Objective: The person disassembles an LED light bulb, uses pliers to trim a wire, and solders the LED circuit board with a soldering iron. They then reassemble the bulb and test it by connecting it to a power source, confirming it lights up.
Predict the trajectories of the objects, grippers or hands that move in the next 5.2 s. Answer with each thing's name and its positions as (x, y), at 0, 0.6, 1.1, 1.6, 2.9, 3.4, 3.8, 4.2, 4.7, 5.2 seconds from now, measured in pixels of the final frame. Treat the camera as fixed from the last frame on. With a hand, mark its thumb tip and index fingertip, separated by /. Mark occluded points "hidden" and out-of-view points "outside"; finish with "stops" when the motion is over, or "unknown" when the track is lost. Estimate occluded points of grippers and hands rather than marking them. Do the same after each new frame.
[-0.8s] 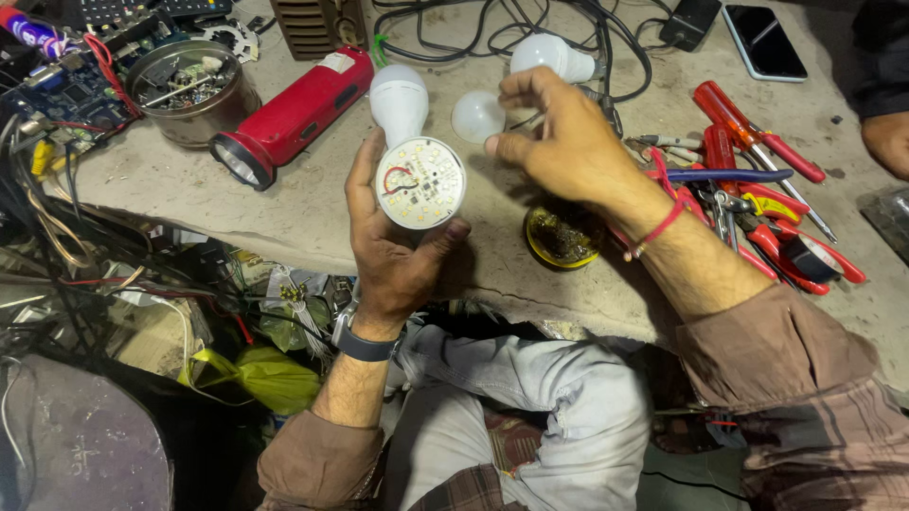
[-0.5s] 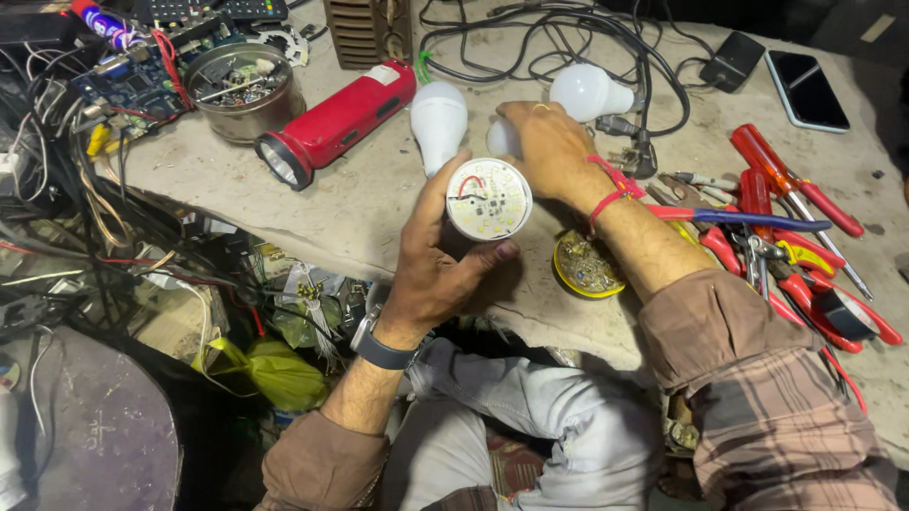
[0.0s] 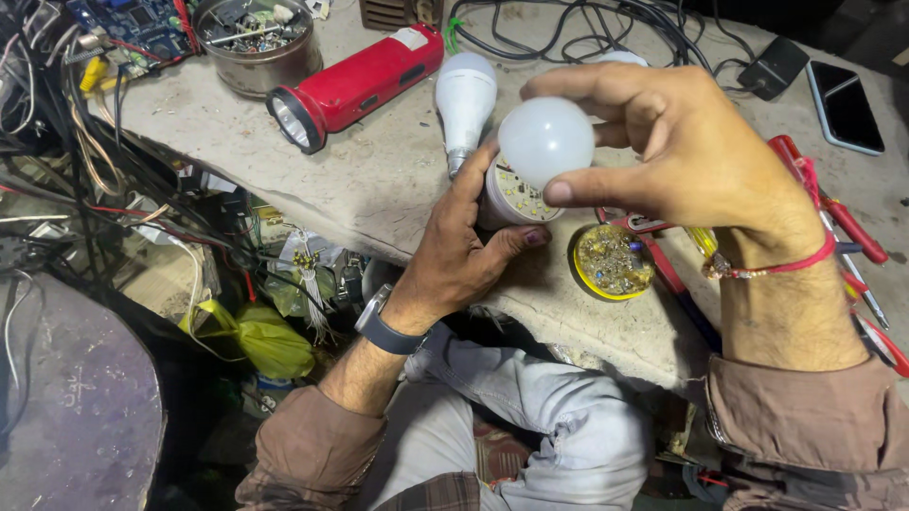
white LED bulb body: (517, 199) (501, 201) (499, 203) (455, 170) (485, 196) (533, 223) (522, 191) (514, 172) (492, 171) (479, 179)
frosted plastic bulb dome: (547, 139) (539, 170) (529, 173) (441, 102) (482, 135) (549, 167) (536, 140) (523, 116) (496, 113) (479, 122)
left hand: (544, 237)/(502, 133) (547, 239)/(501, 138) (557, 236)/(526, 162) (470, 165)/(469, 118) (531, 184)/(466, 102) (570, 197)/(530, 106) (558, 189)/(511, 101) (546, 178)/(491, 102) (532, 174)/(477, 104) (525, 179)/(472, 112)
right hand: (563, 199)/(545, 94) (557, 222)/(530, 131) (544, 226)/(520, 134) (574, 189)/(586, 136) (593, 219)/(513, 186) (584, 214)/(536, 182) (616, 230)/(534, 200) (636, 234)/(532, 214) (607, 237)/(529, 215) (573, 245)/(523, 214)

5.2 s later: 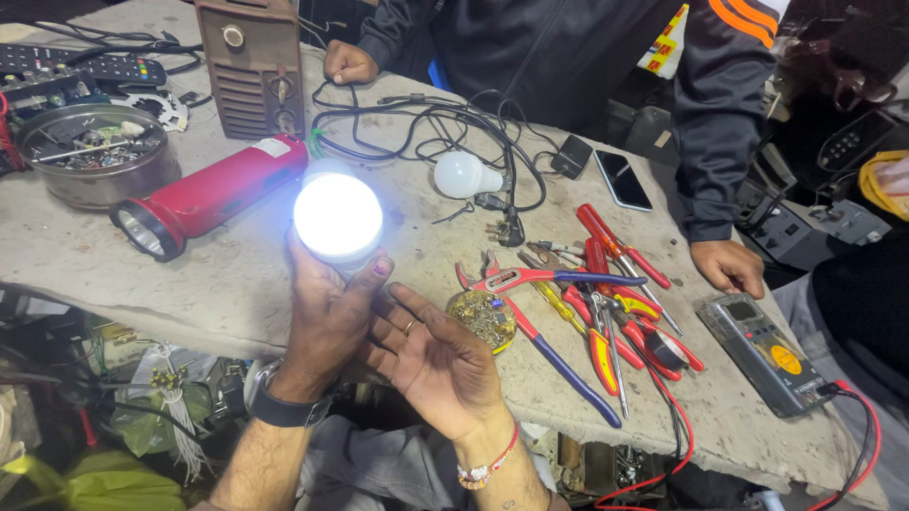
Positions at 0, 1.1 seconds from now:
white LED bulb body: (345, 265) (342, 236)
frosted plastic bulb dome: (338, 217) (322, 183)
left hand: (385, 261)/(332, 209) (311, 224)/(369, 216)
right hand: (434, 312)/(390, 291) (378, 351)/(410, 281)

